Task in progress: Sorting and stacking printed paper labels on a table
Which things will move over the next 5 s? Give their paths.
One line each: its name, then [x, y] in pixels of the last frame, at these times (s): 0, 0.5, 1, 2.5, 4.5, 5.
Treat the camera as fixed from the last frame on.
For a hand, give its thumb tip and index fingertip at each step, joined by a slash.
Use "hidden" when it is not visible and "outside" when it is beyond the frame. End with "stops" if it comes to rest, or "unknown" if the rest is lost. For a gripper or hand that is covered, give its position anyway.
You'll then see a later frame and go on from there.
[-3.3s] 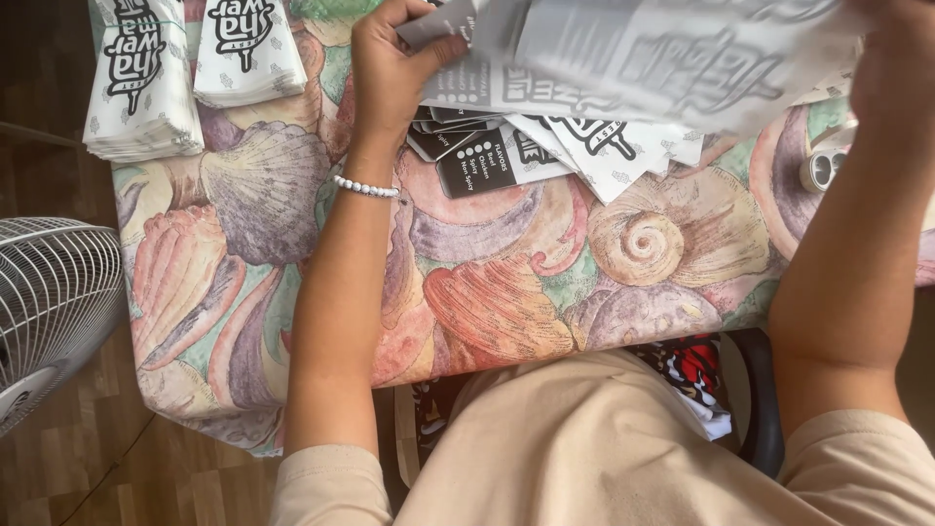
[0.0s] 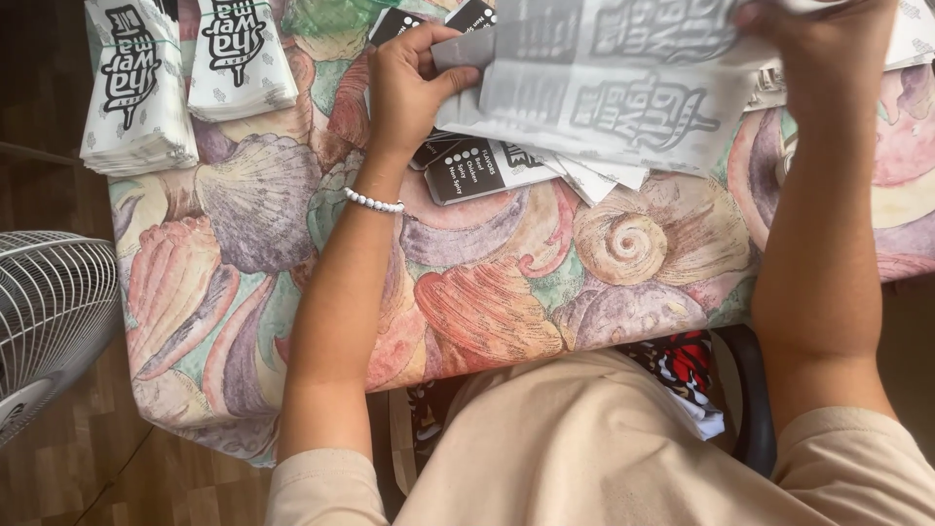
bunch of printed paper labels: [599, 80] [631, 78] [659, 76] hidden hidden hidden
left hand: [484, 75]/[466, 46] [418, 68]/[454, 83] [509, 124]/[485, 113] [535, 76]/[529, 32] [418, 62]/[454, 48] [511, 132]/[523, 99]

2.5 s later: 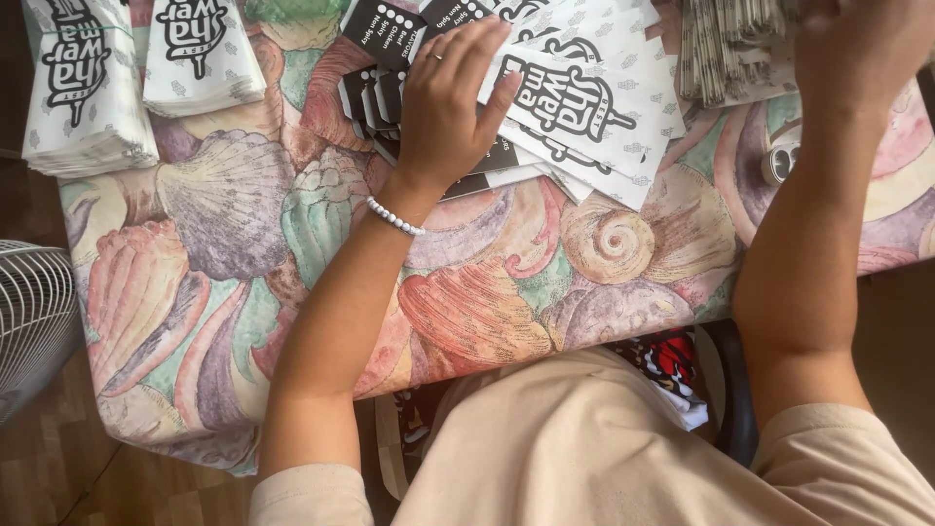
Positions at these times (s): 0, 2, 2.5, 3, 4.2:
fanned pile of printed paper labels: [541, 110] [541, 110] [541, 110] [541, 110] [513, 235]
left hand: [518, 72]/[510, 26] [394, 56]/[432, 42] [493, 130]/[504, 94] [566, 93]/[525, 6] [517, 326]/[505, 200]

